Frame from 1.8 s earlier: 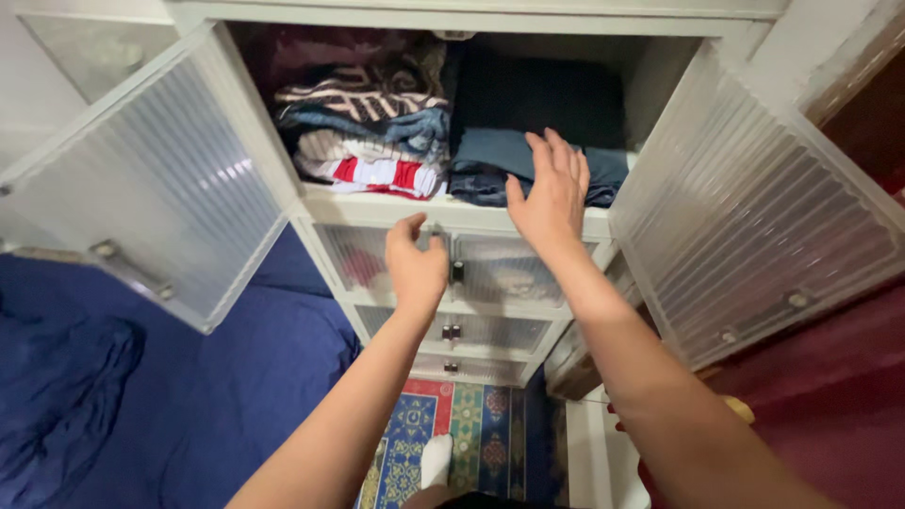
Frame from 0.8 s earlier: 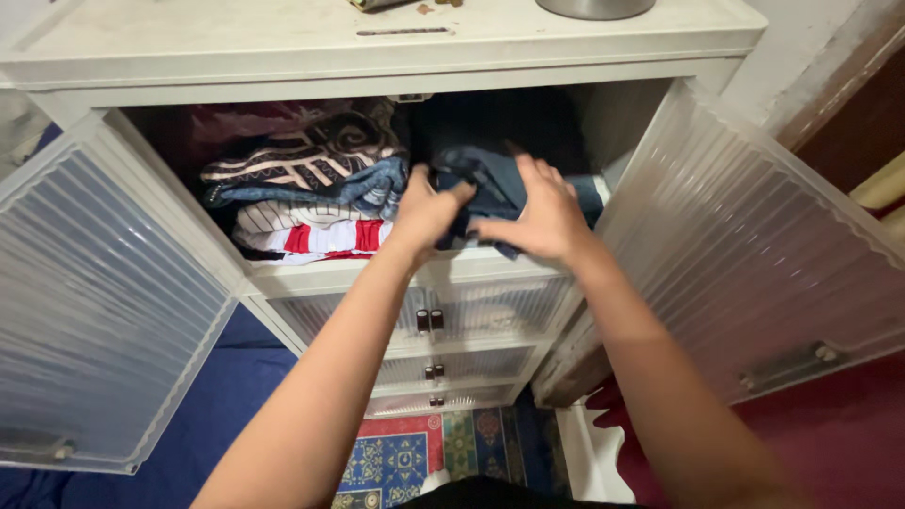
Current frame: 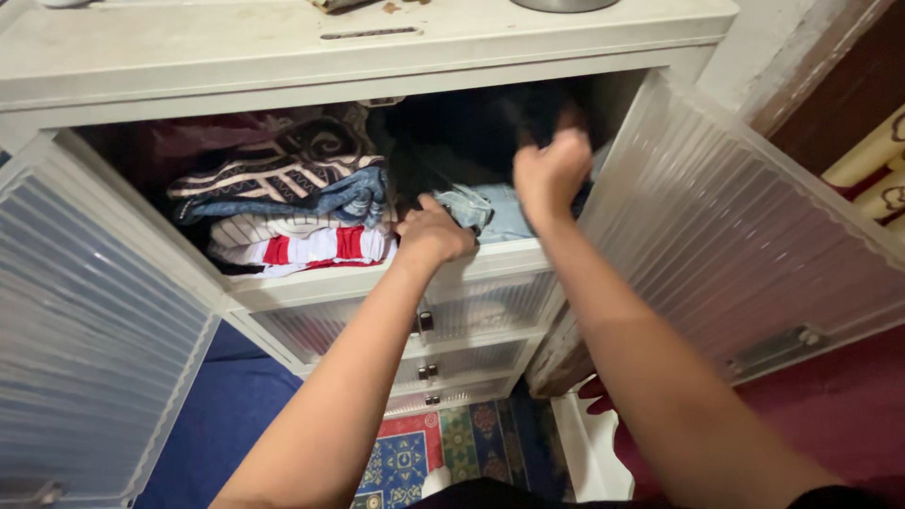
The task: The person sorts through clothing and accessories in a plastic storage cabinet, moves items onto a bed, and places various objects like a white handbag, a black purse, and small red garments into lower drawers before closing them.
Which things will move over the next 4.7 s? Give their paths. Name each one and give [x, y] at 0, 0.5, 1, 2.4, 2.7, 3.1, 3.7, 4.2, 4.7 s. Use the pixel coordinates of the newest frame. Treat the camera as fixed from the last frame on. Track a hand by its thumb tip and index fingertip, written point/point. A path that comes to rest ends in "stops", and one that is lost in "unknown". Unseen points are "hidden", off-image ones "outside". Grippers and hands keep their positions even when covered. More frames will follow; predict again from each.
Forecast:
stack of folded blue jeans: [488, 170] [482, 171] [491, 157] [483, 159] [481, 169] [476, 170] [462, 188] [460, 181] [452, 175]
left hand: [468, 235]/[418, 198] [439, 198]/[419, 187] [434, 154]/[444, 154] [442, 191]/[460, 193] [442, 176]/[458, 183] [411, 175]/[406, 184] [397, 242]/[390, 200] [417, 289]/[396, 223] [419, 301]/[400, 233]
right hand: [518, 126]/[553, 106] [454, 233]/[498, 130] [498, 164]/[536, 94] [499, 149]/[530, 128] [453, 242]/[478, 160] [453, 238]/[464, 166] [431, 253]/[430, 180] [436, 245]/[434, 178] [467, 308]/[464, 247]

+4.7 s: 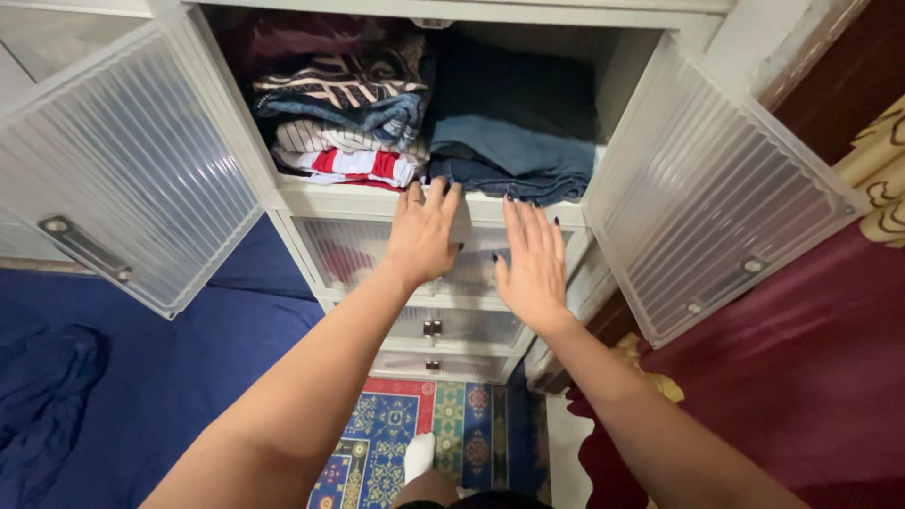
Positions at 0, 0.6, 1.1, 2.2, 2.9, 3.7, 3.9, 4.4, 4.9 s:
stack of folded blue jeans: [512, 134] [514, 140] [501, 140] [506, 141] [508, 137] [487, 145] [487, 145] [487, 145] hidden
left hand: [457, 249]/[454, 182] [464, 240]/[453, 200] [489, 236]/[492, 194] [487, 223]/[496, 196] [478, 237]/[495, 189] [443, 283]/[445, 225] [385, 323]/[363, 270] outside/[64, 501] outside
right hand: [500, 262]/[510, 202] [493, 224]/[510, 187] [499, 241]/[508, 194] [516, 231]/[533, 205] [517, 235]/[511, 181] [484, 269]/[502, 200] [472, 286]/[499, 210] [281, 421]/[259, 358] outside

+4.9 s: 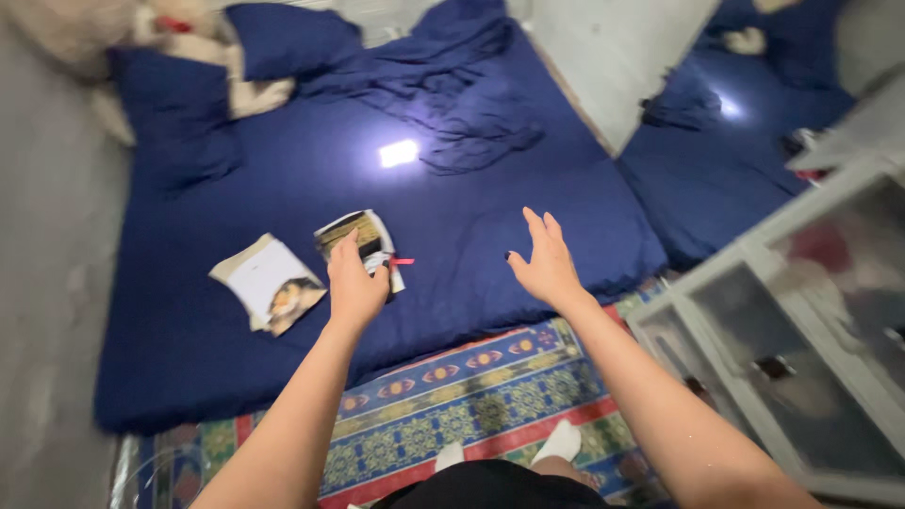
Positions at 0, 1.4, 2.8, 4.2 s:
stack of folded clothes with black and gold top: [363, 250] [363, 250] [336, 246] [348, 253]
left hand: [380, 264]/[352, 230] [306, 213]/[254, 219] [320, 238]/[289, 256] [319, 234]/[317, 245]
right hand: [511, 257]/[530, 209] [374, 180]/[396, 161] [339, 214]/[346, 219] [357, 220]/[355, 229]

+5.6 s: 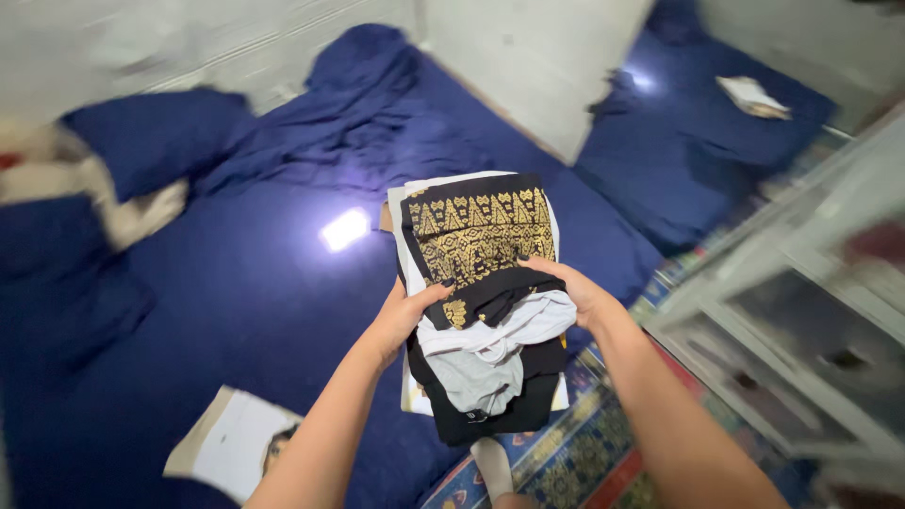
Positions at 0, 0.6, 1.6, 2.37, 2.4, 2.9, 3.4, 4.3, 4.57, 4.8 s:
stack of folded clothes with black and gold top: [481, 300] [742, 419] outside outside outside outside outside outside outside outside
left hand: [445, 289]/[434, 269] [743, 380]/[742, 344] outside outside outside outside outside outside outside outside
right hand: [527, 260]/[514, 269] [864, 447]/[825, 434] outside outside outside outside outside outside outside outside

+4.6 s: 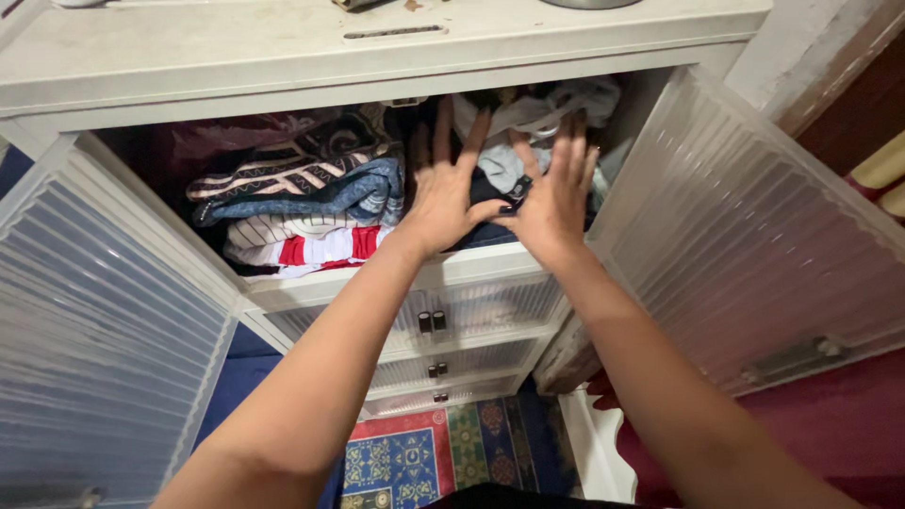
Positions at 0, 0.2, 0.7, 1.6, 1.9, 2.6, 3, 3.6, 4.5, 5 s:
ribbed translucent cabinet door: [96, 332] [96, 332] [96, 332] [96, 332] [96, 332] [256, 219] [268, 205] [277, 199] [267, 141] [267, 141]
ribbed translucent cabinet door: [742, 233] [742, 233] [742, 233] [541, 156] [536, 166] [511, 168] [521, 174] [533, 164] [502, 111] [502, 111]
left hand: [506, 208]/[482, 110] [494, 210]/[485, 121] [461, 259]/[439, 186] [334, 386]/[313, 353] [217, 472]/[220, 453] [307, 355]/[292, 342] [376, 313]/[355, 298] [392, 331]/[363, 296] [363, 370]/[338, 336] [355, 402]/[334, 367]
right hand: [488, 214]/[516, 133] [489, 221]/[517, 154] [533, 336]/[536, 291] [485, 269]/[479, 287] [405, 237]/[414, 263] [426, 249]/[427, 253] [399, 271]/[411, 275] [401, 299]/[418, 296] [453, 333]/[456, 329] [456, 346]/[460, 348]

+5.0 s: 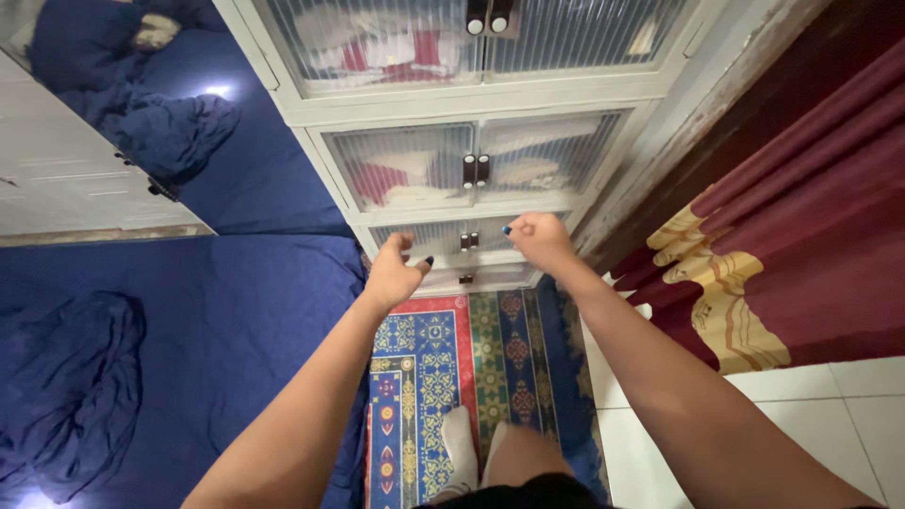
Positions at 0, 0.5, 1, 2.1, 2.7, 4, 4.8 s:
ribbed translucent cabinet door: [421, 242] [421, 242] [421, 242] [405, 245] [403, 248] [379, 295] [347, 290]
ribbed translucent cabinet door: [502, 236] [502, 236] [502, 236] [512, 231] [510, 233] [542, 263] [604, 267]
left hand: [427, 264]/[410, 237] [450, 259]/[434, 239] [455, 251]/[442, 230] [456, 237]/[451, 239] [455, 242]/[451, 245] [363, 335]/[371, 334] [383, 308]/[380, 306]
right hand: [508, 231]/[510, 233] [512, 233]/[515, 227] [488, 245]/[492, 228] [470, 228]/[472, 230] [471, 233]/[473, 237] [500, 297]/[515, 297] [528, 232]/[548, 232]

